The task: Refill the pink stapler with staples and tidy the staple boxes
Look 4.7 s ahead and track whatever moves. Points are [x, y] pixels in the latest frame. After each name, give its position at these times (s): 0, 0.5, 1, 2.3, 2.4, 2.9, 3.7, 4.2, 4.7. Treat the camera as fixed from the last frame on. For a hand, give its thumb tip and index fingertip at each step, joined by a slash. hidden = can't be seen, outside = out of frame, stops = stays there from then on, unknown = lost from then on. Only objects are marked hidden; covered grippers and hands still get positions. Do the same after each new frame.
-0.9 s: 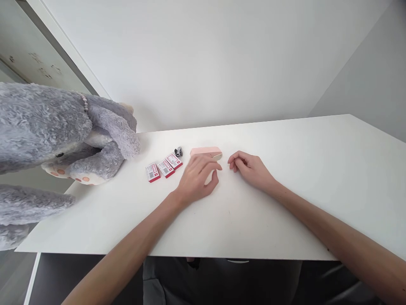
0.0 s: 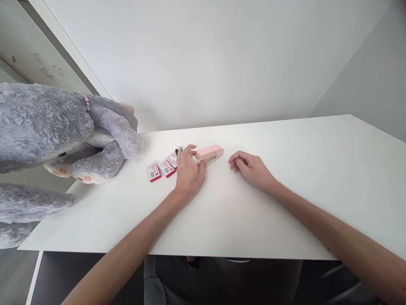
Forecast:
pink stapler: [209, 155] [222, 161] [229, 166] [231, 166] [231, 167] [230, 166] [230, 165] [229, 164] [236, 164]
left hand: [201, 161]/[197, 149] [212, 167]/[207, 154] [220, 171]/[213, 155] [225, 174]/[218, 159] [224, 174]/[218, 160] [224, 176]/[220, 160] [224, 175]/[219, 162] [225, 175]/[220, 164] [227, 179]/[225, 166]
right hand: [238, 162]/[230, 166] [233, 159]/[232, 152] [224, 170]/[224, 164] [225, 170]/[226, 165] [226, 170]/[227, 166] [225, 170]/[227, 166] [226, 168]/[226, 164] [228, 164]/[227, 161] [240, 149]/[235, 152]

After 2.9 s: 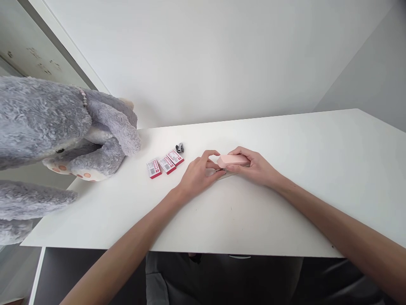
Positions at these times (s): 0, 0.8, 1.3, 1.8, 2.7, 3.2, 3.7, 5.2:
red and white staple box: [176, 157] [176, 157] [176, 157] [176, 157] [176, 157] [176, 157] hidden [189, 145]
left hand: [226, 172]/[221, 156] [226, 172]/[220, 158] [226, 172]/[221, 160] [228, 176]/[227, 162] [217, 167]/[220, 158] [217, 164]/[218, 153] [184, 157]/[179, 140] [194, 149]/[188, 145]
right hand: [227, 166]/[228, 162] [228, 164]/[228, 160] [230, 160]/[228, 157] [242, 145]/[237, 147] [255, 143]/[257, 137] [256, 146]/[255, 141] [252, 148]/[249, 142] [240, 155]/[240, 156]

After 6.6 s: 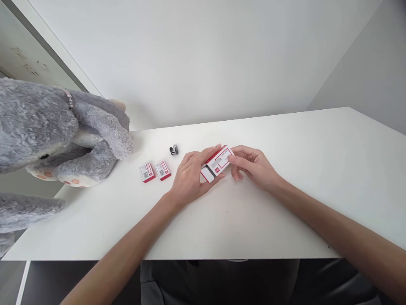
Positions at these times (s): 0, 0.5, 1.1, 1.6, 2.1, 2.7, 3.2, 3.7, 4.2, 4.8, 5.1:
red and white staple box: [218, 162] [226, 149] [230, 150] [226, 151] [224, 160] [189, 154] [183, 158] [180, 157] [168, 158] stops
strip of silver staples: hidden [212, 160] [226, 178] [226, 178] [226, 178] [226, 178] [226, 178] [226, 178] [226, 177] [221, 177] [222, 165]
left hand: [227, 176]/[219, 148] [213, 169]/[217, 149] [220, 176]/[225, 152] [213, 168]/[215, 151] [223, 178]/[218, 157] [177, 146]/[184, 148] [180, 152]/[184, 148] [183, 162]/[187, 152] [191, 157]/[197, 149] [210, 162]/[208, 159] [210, 163]/[207, 159]
right hand: [229, 158]/[224, 158] [235, 149]/[231, 147] [238, 149]/[238, 148] [236, 149]/[236, 139] [232, 157]/[225, 151] [228, 163]/[221, 152] [229, 162]/[223, 158] [228, 163]/[224, 163] [225, 179]/[227, 174] [220, 181]/[222, 181] [223, 166]/[220, 169]

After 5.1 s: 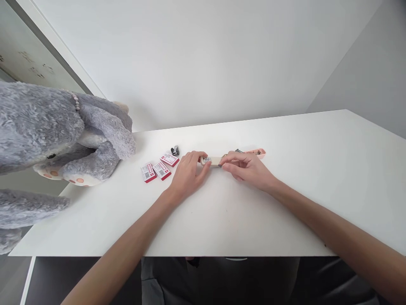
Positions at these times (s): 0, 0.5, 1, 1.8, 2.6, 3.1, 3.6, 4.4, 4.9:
strip of silver staples: [221, 165] [230, 154] [240, 142] [238, 143] [228, 152] [227, 153] [226, 155] hidden hidden
left hand: [209, 163]/[207, 160] [209, 163]/[207, 160] [206, 162]/[205, 159] [202, 159]/[202, 156] [196, 158]/[200, 154] [196, 158]/[199, 154] [196, 158]/[200, 154] [199, 161]/[201, 156] [205, 164]/[204, 159]
right hand: [222, 166]/[220, 169] [232, 150]/[226, 154] [244, 136]/[237, 140] [237, 143]/[236, 141] [234, 152]/[230, 154] [233, 153]/[228, 153] [230, 157]/[228, 154] [240, 144]/[243, 139] [247, 137]/[242, 131]

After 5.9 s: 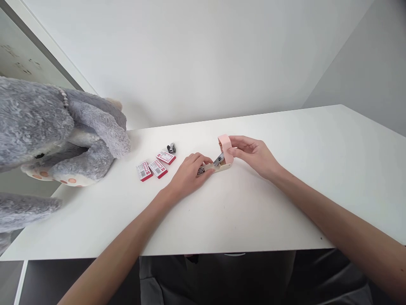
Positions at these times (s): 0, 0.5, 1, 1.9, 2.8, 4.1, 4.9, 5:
pink stapler: [221, 158] [221, 159] [219, 161] [221, 161] [223, 162] [236, 149] stops
red and white staple box: [145, 171] [145, 171] [145, 171] [145, 171] [145, 171] [145, 171] [151, 168] [152, 167]
left hand: [212, 169]/[212, 167] [215, 171]/[214, 168] [218, 175]/[215, 166] [217, 174]/[208, 169] [216, 172]/[207, 166] [190, 158]/[175, 144] [195, 160]/[181, 145] [196, 161]/[182, 145]
right hand: [229, 150]/[224, 140] [224, 153]/[219, 145] [222, 159]/[217, 152] [221, 161]/[219, 155] [220, 164]/[218, 159] [232, 147]/[236, 129] stops

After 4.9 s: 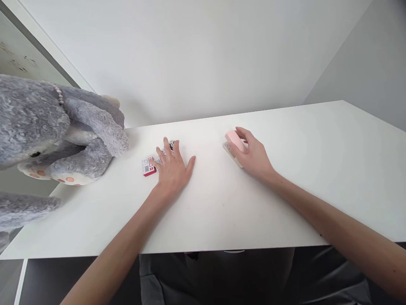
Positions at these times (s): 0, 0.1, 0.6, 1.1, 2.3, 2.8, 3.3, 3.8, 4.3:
red and white staple box: [167, 153] [170, 153] [183, 152] [198, 152] [220, 158] [222, 158] [228, 162] stops
red and white staple box: hidden hidden hidden [214, 161] [217, 173] [217, 171] [217, 176] [215, 169] [213, 166]
red and white staple box: [149, 166] [151, 165] [171, 158] [201, 162] [205, 167] [207, 172] [208, 176] [206, 173] [205, 170]
left hand: [194, 158]/[179, 143] [195, 159]/[181, 143] [206, 165]/[202, 145] [199, 155]/[198, 145] [218, 171]/[209, 157] [223, 182]/[221, 157] [225, 189]/[229, 165] [223, 182]/[222, 158] [222, 178]/[214, 153]
right hand: [230, 144]/[234, 128] [230, 144]/[234, 128] [230, 144]/[234, 129] [234, 137]/[232, 130] [231, 141]/[231, 135] [231, 141]/[230, 136] [230, 140]/[229, 134] [227, 141]/[228, 131] [229, 141]/[226, 137]

